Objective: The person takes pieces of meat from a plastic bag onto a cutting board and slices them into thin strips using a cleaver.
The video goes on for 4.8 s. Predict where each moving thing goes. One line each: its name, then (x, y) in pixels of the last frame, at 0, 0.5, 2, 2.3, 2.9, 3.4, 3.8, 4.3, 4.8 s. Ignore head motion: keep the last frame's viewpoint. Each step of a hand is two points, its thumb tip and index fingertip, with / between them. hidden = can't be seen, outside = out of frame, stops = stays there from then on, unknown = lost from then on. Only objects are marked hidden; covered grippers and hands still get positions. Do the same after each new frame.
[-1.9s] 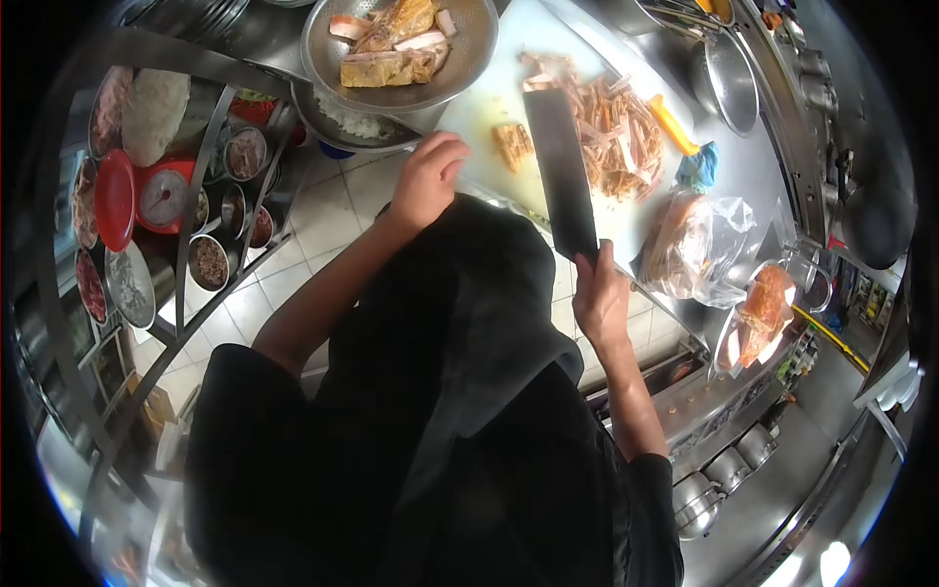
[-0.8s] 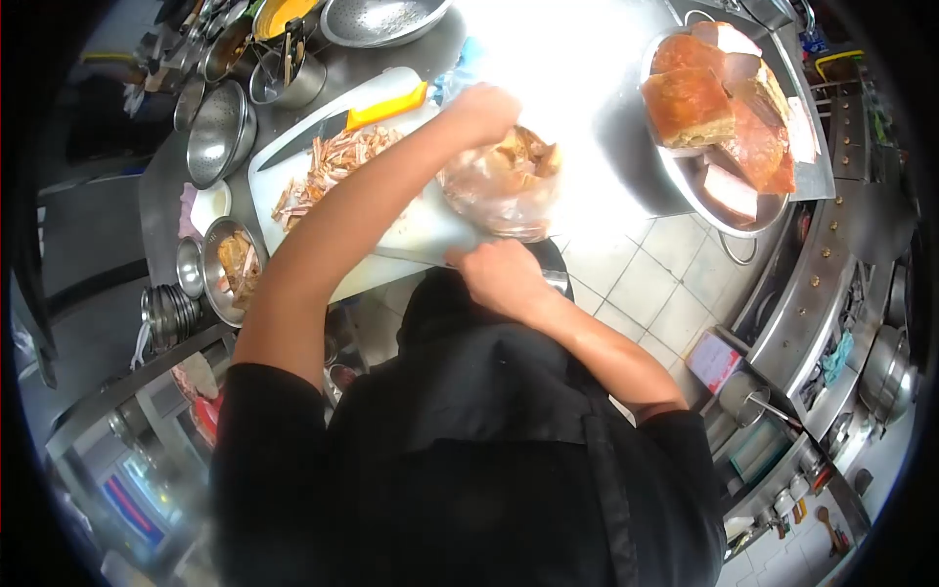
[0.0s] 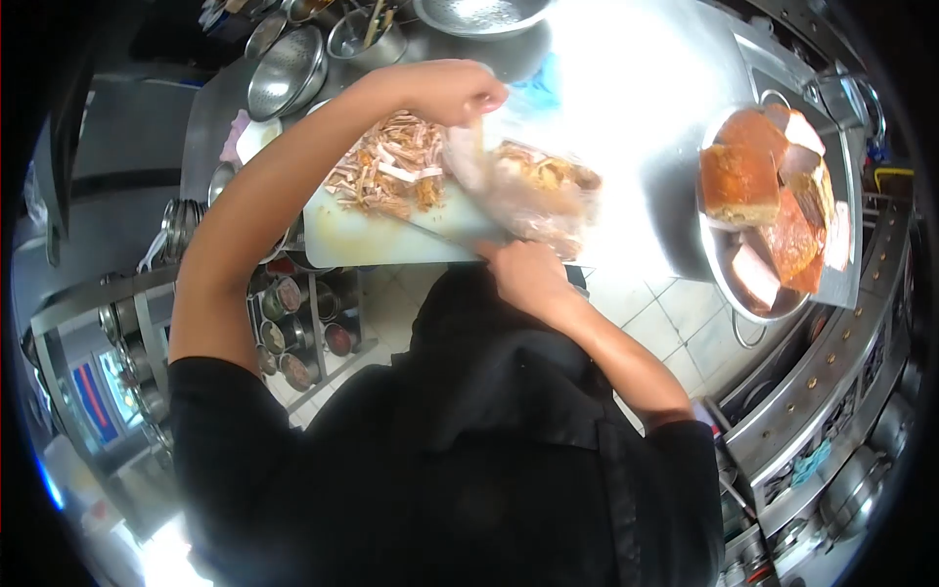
steel cleaver: (445, 239) (429, 240) (404, 228) (353, 236) (338, 245) (332, 211) (386, 242) (370, 241) (386, 222)
long piece of pork with golden skin: (474, 139) (247, 188) (272, 197) stops
small browned piece of pork: (427, 192) (427, 192) (356, 216) (369, 219) (363, 223) (251, 222) (233, 201) stops
left hand: (448, 119)/(459, 110) (224, 223)/(218, 223) (341, 229)/(331, 213) (330, 235)/(321, 224) (326, 235)/(321, 227) (234, 232)/(232, 227) (334, 225)/(335, 217) (327, 226)/(326, 219) (285, 234)/(281, 223)
right hand: (499, 275)/(488, 256) (486, 271)/(481, 254) (446, 263)/(448, 241) (384, 262)/(392, 254) (360, 284)/(364, 264) (358, 256)/(363, 247) (406, 294)/(416, 283) (400, 278)/(400, 266) (406, 282)/(416, 267)

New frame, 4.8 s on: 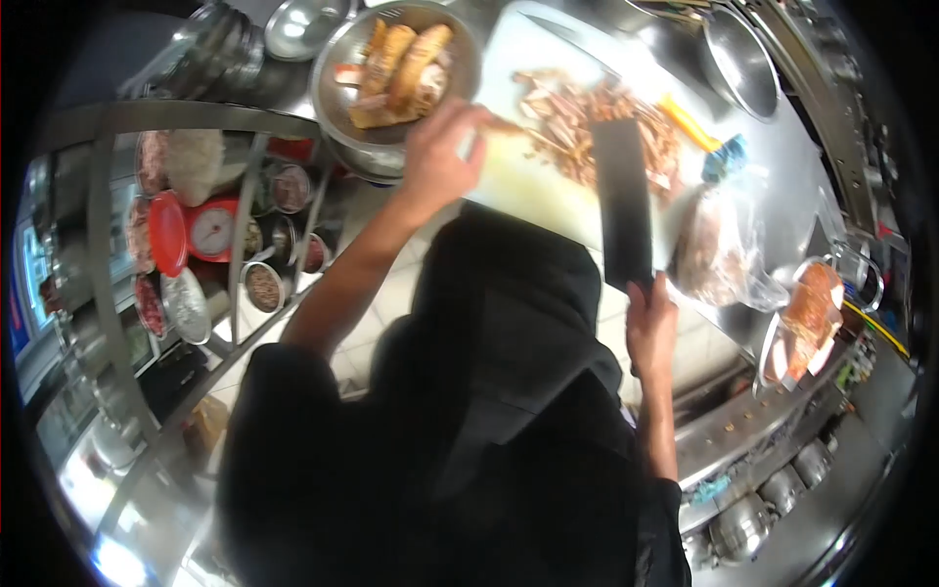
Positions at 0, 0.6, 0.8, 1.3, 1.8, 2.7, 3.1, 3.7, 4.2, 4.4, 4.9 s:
steel cleaver: (625, 210) (635, 268) (655, 270) (676, 291) (628, 240) (587, 186) (584, 178) (569, 187) (590, 173) (566, 184) (579, 170)
clear plastic bag of meat: (720, 242) (725, 265) (691, 236) (716, 256) (725, 243) stops
large flat slab of pork: hidden hidden hidden (735, 239) (730, 142) (517, 143) (518, 149) (502, 152) stops
left hand: (483, 141)/(497, 125) (749, 239)/(756, 251) (721, 212)/(723, 220) (739, 210)/(742, 219) (736, 132)/(731, 98) (485, 169)/(501, 158) (481, 162)/(500, 151) (474, 176)/(482, 162) stops
right hand: (636, 288)/(645, 276) (647, 325)/(649, 304) (666, 325)/(661, 305) (680, 335)/(679, 320) (654, 295)/(656, 281) (620, 254)/(627, 247) (621, 236)/(630, 225) (601, 245)/(610, 232) (619, 250)/(629, 240) (601, 245)/(609, 232) (597, 249)/(613, 233)

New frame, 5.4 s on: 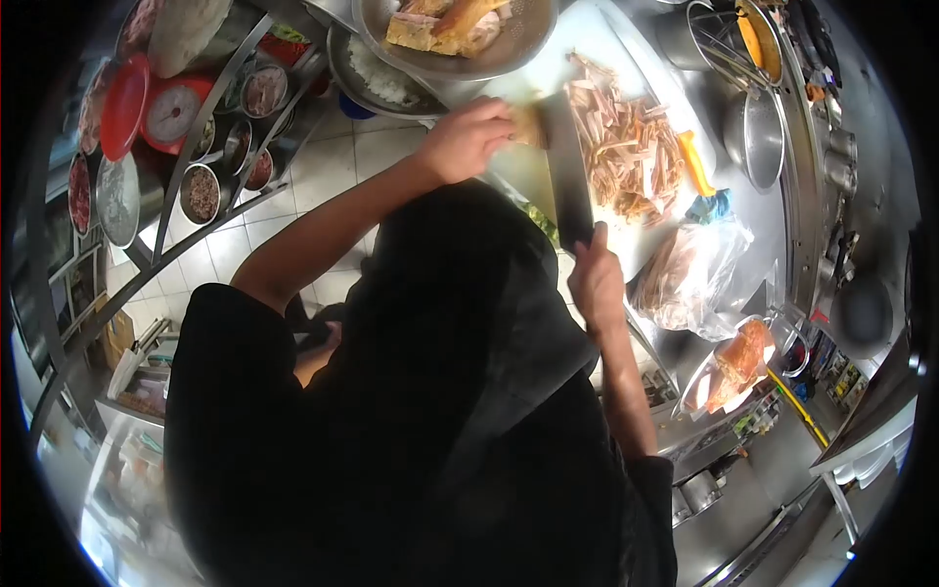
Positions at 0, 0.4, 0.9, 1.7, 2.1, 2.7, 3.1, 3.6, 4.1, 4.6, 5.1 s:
steel cleaver: (568, 176) (570, 179) (598, 168) (555, 172) (542, 175) (561, 179) (524, 184) (545, 178) (578, 186) (639, 293) (642, 301)
clear plastic bag of meat: (690, 279) (690, 279) (690, 279) (690, 279) (690, 279) (690, 279) (690, 279) (690, 279) (690, 279) (690, 279) (659, 264)
large flat slab of pork: (524, 126) (523, 127) (523, 125) (517, 128) (502, 134) (496, 138) (482, 138) (482, 138) hidden hidden hidden
left hand: (502, 142)/(515, 132) (505, 138)/(516, 127) (497, 141)/(509, 130) (489, 140)/(508, 136) (465, 150)/(488, 140) (457, 149)/(471, 143) (452, 149)/(461, 145) (425, 145)/(433, 137) (449, 139)/(466, 124) (625, 132)/(661, 120) (685, 236)/(690, 236)
right hand: (581, 247)/(591, 235) (583, 245)/(597, 236) (600, 252)/(620, 240) (569, 254)/(584, 242) (562, 252)/(574, 240) (569, 266)/(583, 251) (553, 255)/(563, 240) (572, 259)/(584, 244) (597, 255)/(608, 243) (621, 346)/(628, 345) (614, 356)/(624, 344)

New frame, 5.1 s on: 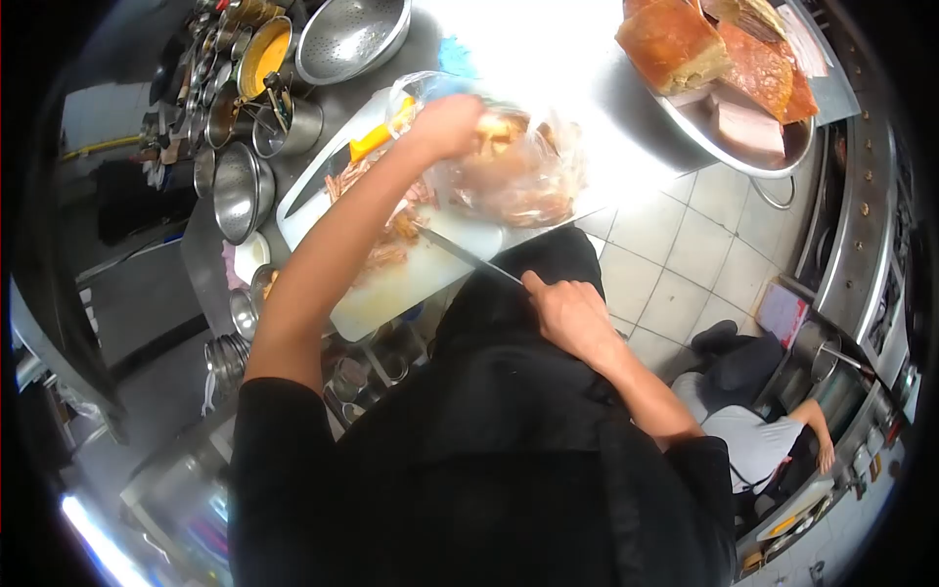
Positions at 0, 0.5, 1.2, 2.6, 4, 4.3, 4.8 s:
steel cleaver: (477, 261) (478, 262) (437, 292) (343, 281) (357, 305) (345, 307) (344, 314)
clear plastic bag of meat: (511, 169) (516, 175) (489, 159) stops
short chunk of pork: hidden hidden (411, 149) (328, 281) (344, 302) stops
left hand: (464, 138)/(478, 118) (481, 145)/(494, 124) (386, 150)/(388, 144) (335, 296)/(326, 287) (343, 315)/(339, 306) stops
right hand: (549, 310)/(538, 292) (555, 298)/(540, 283) (465, 309)/(467, 296) (384, 319)/(380, 302) (395, 333)/(389, 322) (384, 341)/(375, 328) (379, 340)/(371, 330)

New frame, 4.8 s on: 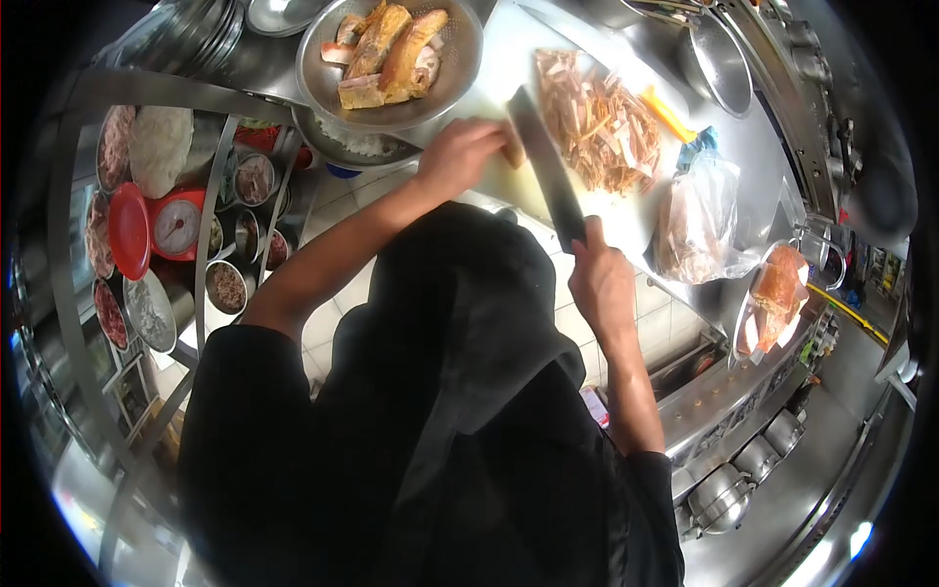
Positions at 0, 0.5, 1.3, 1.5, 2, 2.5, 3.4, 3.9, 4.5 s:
steel cleaver: (550, 173) (561, 168) (546, 184) (563, 182) (545, 185) (569, 188) (573, 189) (595, 205) (600, 172)
short chunk of pork: (511, 147) (520, 131) (519, 168) (518, 168) (520, 169) (517, 168) hidden hidden hidden
left hand: (489, 150)/(503, 140) (475, 155)/(489, 147) (500, 158)/(511, 150) (505, 165)/(513, 156) (497, 167)/(516, 160) (488, 170)/(515, 174) (496, 121)/(513, 103) (484, 130)/(510, 131) (492, 119)/(519, 129)
right hand: (579, 244)/(587, 230) (588, 244)/(600, 232) (576, 253)/(583, 237) (588, 252)/(597, 238) (577, 249)/(586, 232) (603, 253)/(611, 241) (589, 259)/(601, 243) (609, 273)/(620, 261) (608, 259)/(620, 241)

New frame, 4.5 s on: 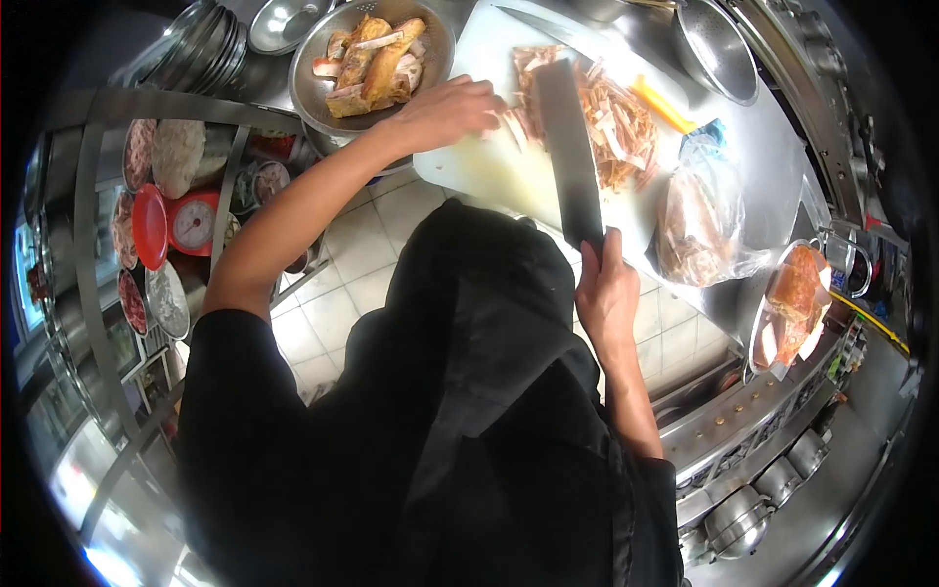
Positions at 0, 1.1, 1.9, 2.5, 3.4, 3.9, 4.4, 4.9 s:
steel cleaver: (572, 161) (575, 177) (548, 159) (525, 152) (682, 185) (677, 245) stops
clear plastic bag of meat: (700, 222) (700, 222) (700, 222) (700, 222) (700, 222) (693, 235) (656, 224) (660, 219)
pile of sliced pork strips: (602, 120) (602, 120) (602, 120) (602, 120) (622, 138) (669, 141) stops
left hand: (464, 117)/(493, 125) (467, 134)/(488, 124) (461, 131)/(472, 92) (465, 131)/(475, 94) (648, 162)/(666, 112) (744, 216)/(751, 219) (716, 253)/(718, 240) (729, 253)/(723, 242)
right hand: (585, 253)/(598, 234) (591, 256)/(602, 244) (571, 240)/(584, 225) (546, 215)/(560, 200) (681, 244)/(680, 220) (663, 277)/(667, 256) (667, 275)/(668, 257) (598, 414)/(606, 403)

